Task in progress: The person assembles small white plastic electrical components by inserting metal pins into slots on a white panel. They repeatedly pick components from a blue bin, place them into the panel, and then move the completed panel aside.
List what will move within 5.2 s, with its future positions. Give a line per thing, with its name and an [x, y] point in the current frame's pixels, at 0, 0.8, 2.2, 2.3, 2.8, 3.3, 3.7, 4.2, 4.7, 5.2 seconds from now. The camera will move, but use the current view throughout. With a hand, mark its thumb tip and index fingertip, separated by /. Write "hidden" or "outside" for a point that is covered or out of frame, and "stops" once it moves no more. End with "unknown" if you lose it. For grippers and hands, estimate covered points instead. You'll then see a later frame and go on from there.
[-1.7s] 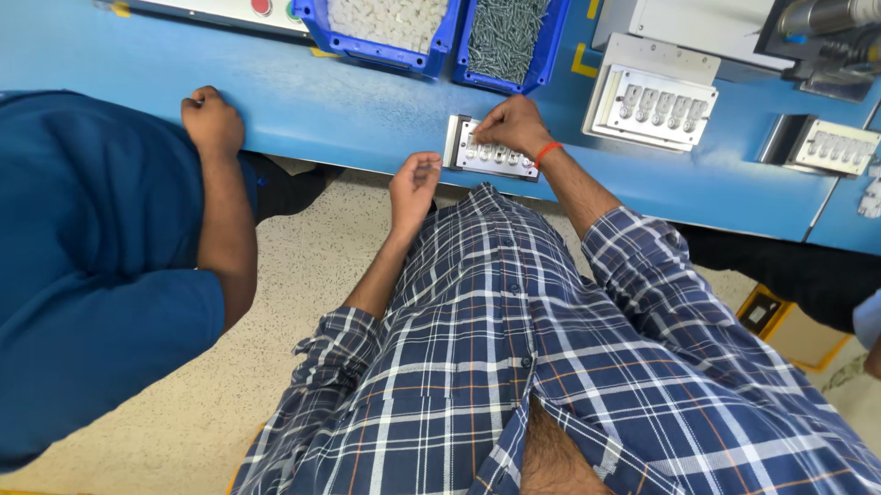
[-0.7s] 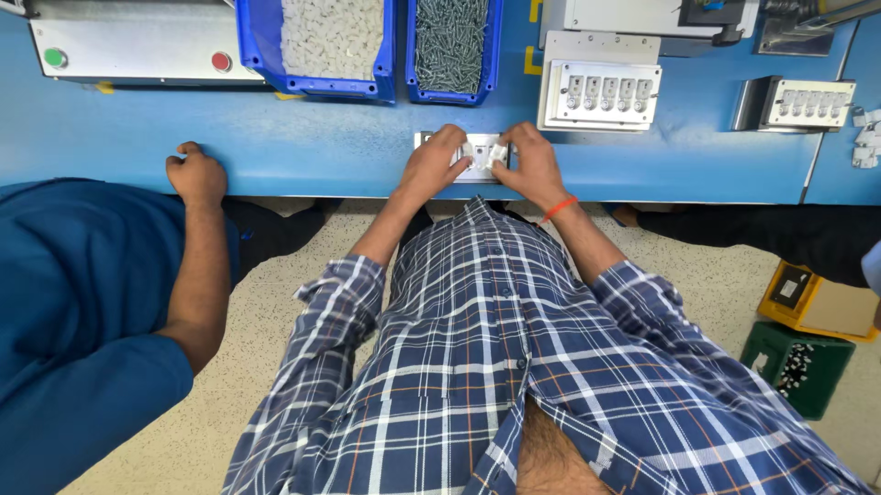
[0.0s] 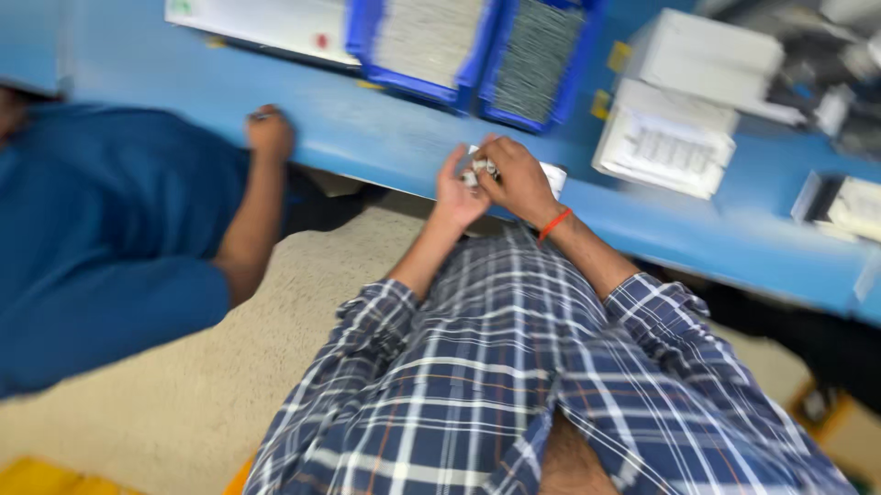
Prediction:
white slotted panel on metal base: [520, 179] [507, 168] [321, 131] stops
handful of small white plastic components: [478, 172] outside [116, 3] [116, 3] [116, 3] hidden hidden hidden hidden hidden
handful of metal pins: hidden hidden hidden [498, 91] [519, 87] [635, 200] [661, 203] [625, 196] [628, 207] [660, 204]
left hand: [463, 150]/[485, 145] [136, 0]/outside [501, 72]/[504, 68] [503, 73]/[507, 66] [530, 91]/[533, 86] [636, 205]/[634, 199] [654, 203]/[655, 202] [638, 200]/[637, 196] [644, 210]/[643, 208] [660, 205]/[658, 201]
right hand: [483, 175]/[484, 155] [513, 195]/[516, 179] [692, 260]/[696, 241] [693, 257]/[697, 239] [666, 227]/[673, 213] [661, 206]/[666, 193] [688, 212]/[694, 206] [725, 191]/[733, 185] [720, 199]/[727, 191] [699, 210]/[701, 202]

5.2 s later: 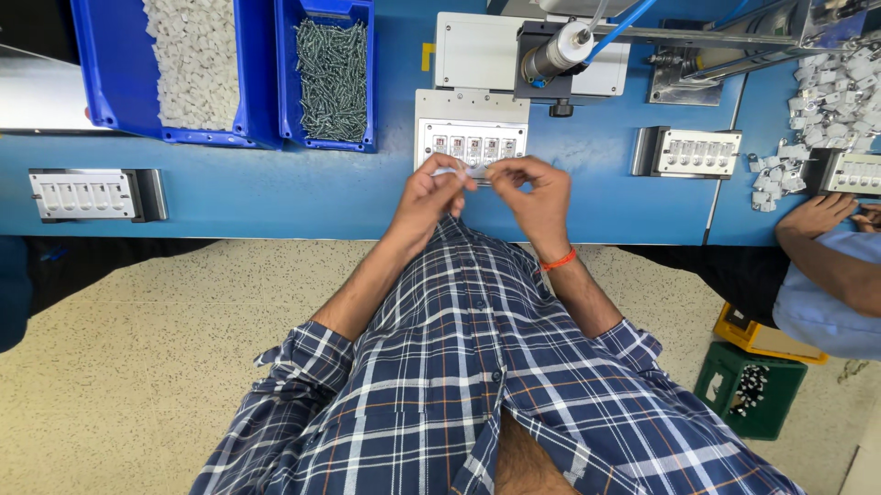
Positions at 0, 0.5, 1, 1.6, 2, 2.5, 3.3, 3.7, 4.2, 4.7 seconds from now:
white slotted panel with components: [474, 148] [474, 148] [474, 148] [474, 148] [474, 148] [474, 148] [474, 148] [474, 148] [474, 148] [452, 143]
handful of metal pins: [461, 176] [444, 184] [460, 180] [437, 180] [456, 178] [436, 179] [427, 185] [439, 178] [432, 183] [397, 208]
left hand: [463, 177]/[463, 173] [460, 179]/[460, 176] [462, 182]/[464, 182] [442, 173]/[455, 173] [457, 180]/[466, 184] [435, 175]/[448, 164] [419, 176]/[430, 175] [434, 175]/[446, 178] [428, 168]/[441, 172] [392, 190]/[401, 191]
right hand: [493, 173]/[492, 165] [499, 153]/[502, 145] [471, 182]/[469, 172] [477, 153]/[481, 147] [465, 182]/[466, 171] [472, 156]/[475, 148] [473, 154]/[475, 143] [453, 168]/[452, 149] [458, 154]/[459, 143] [437, 154]/[439, 126]

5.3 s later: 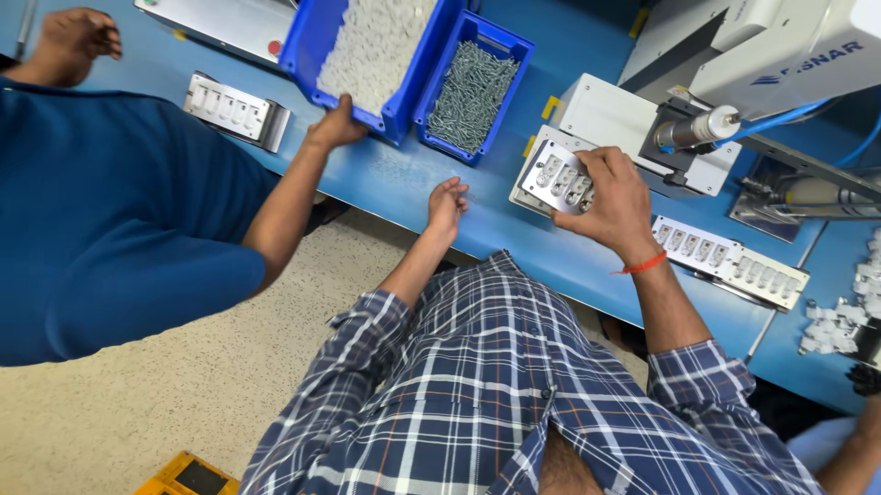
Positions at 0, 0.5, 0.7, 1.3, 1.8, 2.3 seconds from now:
white slotted panel with components: [571, 183] [548, 186] [536, 193] [433, 126] [424, 87] [431, 60]
small blue bin of metal pins: [472, 91] [482, 95] [477, 94] [457, 98] [441, 92] [427, 94]
left hand: [457, 185]/[459, 172] [471, 135]/[472, 158] [458, 131]/[461, 149] [440, 155]/[445, 156] [429, 143]/[433, 141] [435, 129]/[423, 111]
right hand: [559, 214]/[580, 158] [535, 224]/[561, 172] [518, 221]/[545, 166] [434, 157]/[442, 108] [426, 120]/[433, 66] [441, 76]/[454, 40]

